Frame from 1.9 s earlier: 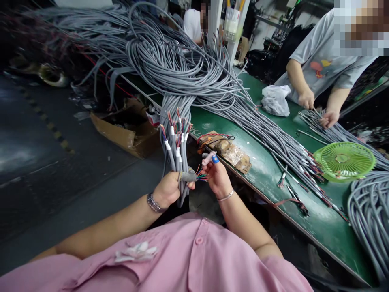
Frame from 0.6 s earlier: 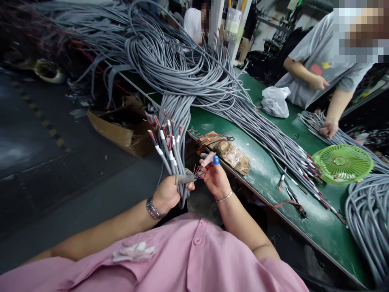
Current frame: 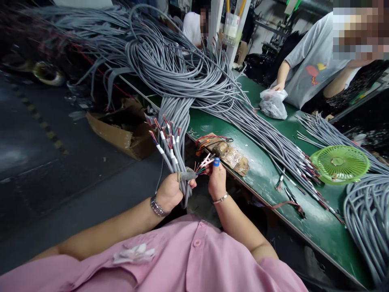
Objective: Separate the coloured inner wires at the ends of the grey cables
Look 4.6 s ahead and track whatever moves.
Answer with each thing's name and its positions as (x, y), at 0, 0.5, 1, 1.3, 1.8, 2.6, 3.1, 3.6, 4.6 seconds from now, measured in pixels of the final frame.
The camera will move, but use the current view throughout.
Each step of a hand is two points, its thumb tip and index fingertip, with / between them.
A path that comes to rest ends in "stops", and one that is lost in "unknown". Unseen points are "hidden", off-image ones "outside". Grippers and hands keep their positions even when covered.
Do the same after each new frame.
bundle of grey cables with white sleeves: (174, 162) (176, 162) (175, 162) (171, 163) (172, 162) (171, 164) (171, 172) (176, 173) (171, 163)
left hand: (194, 175)/(191, 176) (194, 175)/(192, 177) (194, 176)/(191, 177) (192, 178)/(189, 177) (193, 176)/(191, 177) (192, 177)/(190, 177) (192, 186)/(190, 187) (195, 189)/(192, 191) (192, 177)/(190, 179)
right hand: (216, 159)/(207, 164) (214, 155)/(206, 157) (220, 156)/(206, 160) (214, 159)/(206, 160) (217, 160)/(206, 161) (218, 159)/(205, 162) (196, 183)/(197, 180) (196, 182)/(197, 182) (219, 158)/(207, 163)

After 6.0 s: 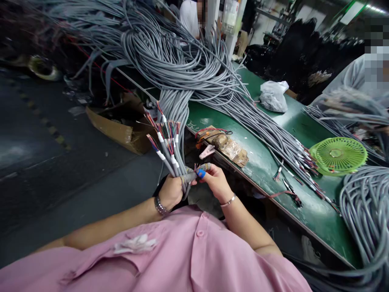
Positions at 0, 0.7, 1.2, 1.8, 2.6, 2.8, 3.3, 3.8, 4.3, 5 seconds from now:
bundle of grey cables with white sleeves: (174, 164) (174, 165) (171, 159) (178, 154) (171, 154) (174, 152) (175, 153) (170, 157) (173, 154) (173, 154)
right hand: (199, 172)/(199, 172) (197, 171)/(198, 173) (212, 158)/(205, 164) (215, 145)/(206, 149) (215, 148)/(205, 153) (215, 147)/(205, 152) (216, 146)/(205, 149) (213, 150)/(205, 153) (214, 146)/(202, 150) (213, 147)/(205, 149)

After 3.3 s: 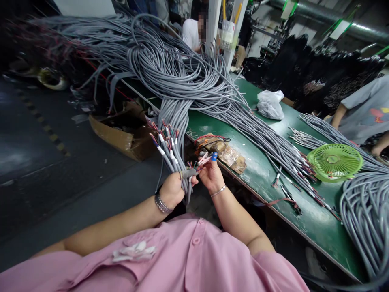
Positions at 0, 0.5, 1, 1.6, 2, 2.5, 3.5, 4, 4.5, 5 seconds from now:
bundle of grey cables with white sleeves: (173, 160) (168, 164) (171, 161) (171, 161) (169, 163) (170, 170) (173, 171) (170, 168) (169, 168) (176, 161)
left hand: (193, 173)/(193, 175) (190, 176)/(190, 180) (190, 173)/(191, 175) (191, 173)/(192, 176) (189, 176)/(189, 180) (191, 183)/(190, 184) (192, 184)/(193, 185) unknown
right hand: (214, 153)/(203, 156) (210, 157)/(203, 160) (212, 152)/(201, 157) (211, 154)/(203, 156) (216, 156)/(203, 160) (195, 176)/(197, 177) (196, 176)/(197, 178) (207, 168)/(203, 170) (213, 158)/(203, 164) (212, 154)/(205, 157)

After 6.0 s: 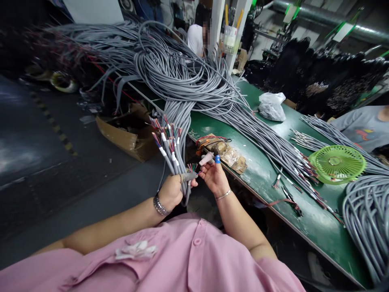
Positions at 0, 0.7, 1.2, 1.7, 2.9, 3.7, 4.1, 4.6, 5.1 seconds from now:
bundle of grey cables with white sleeves: (175, 162) (178, 171) (171, 166) (170, 160) (178, 158) (172, 161) (174, 160) (172, 160) (170, 158)
left hand: (194, 176)/(193, 179) (195, 184)/(194, 183) (191, 179)/(191, 181) unknown
right hand: (217, 157)/(207, 161) (196, 179)/(197, 180) (198, 177)/(200, 177) (215, 161)/(204, 166) (213, 154)/(205, 155) (212, 157)/(207, 159) (212, 155)/(204, 157) (218, 155)/(205, 159) (212, 156)/(206, 158)

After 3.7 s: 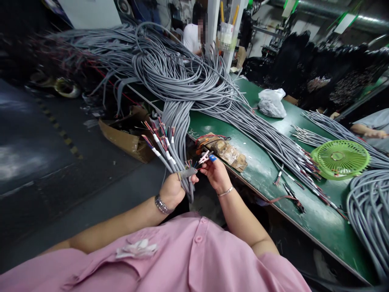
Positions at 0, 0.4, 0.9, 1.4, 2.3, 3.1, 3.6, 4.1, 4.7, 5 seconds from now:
bundle of grey cables with white sleeves: (171, 161) (173, 159) (172, 160) (169, 158) (170, 160) (166, 169) (164, 174) (164, 187) (170, 193) (174, 195)
left hand: (193, 173)/(193, 175) (194, 169)/(194, 172) (192, 171)/(192, 174) (190, 166)/(190, 168) (192, 169)/(192, 170) (188, 178)/(188, 182) (185, 187)/(190, 182) (185, 207)/(191, 196) (193, 216)/(196, 208) (193, 218)/(197, 207)
right hand: (211, 155)/(206, 157) (211, 154)/(204, 156) (217, 154)/(205, 157) (211, 154)/(205, 157) (210, 154)/(205, 156) (195, 175)/(193, 171) (205, 192)/(203, 189) (198, 198)/(192, 191) (179, 198)/(176, 189) (182, 199)/(182, 189)

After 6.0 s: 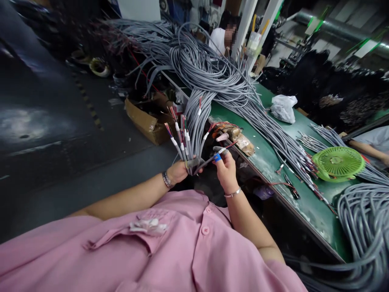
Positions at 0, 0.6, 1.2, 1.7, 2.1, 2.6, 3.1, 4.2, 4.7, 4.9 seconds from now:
bundle of grey cables with white sleeves: (187, 151) (194, 151) (199, 156) (180, 141) (194, 142) (198, 144) (197, 142) (194, 138) stops
left hand: (198, 162)/(203, 165) (203, 167)/(205, 169) (207, 173)/(205, 175) (194, 154)/(196, 153) (207, 154)/(210, 154) (209, 157)/(212, 160) (210, 155)/(207, 156) stops
right hand: (216, 156)/(214, 149) (211, 157)/(208, 152) (211, 156)/(206, 156) (207, 175)/(198, 171) (208, 169)/(211, 156) (202, 170)/(200, 172) (215, 155)/(214, 153) (210, 152)/(212, 159) (213, 148)/(213, 152) (213, 148)/(213, 152)

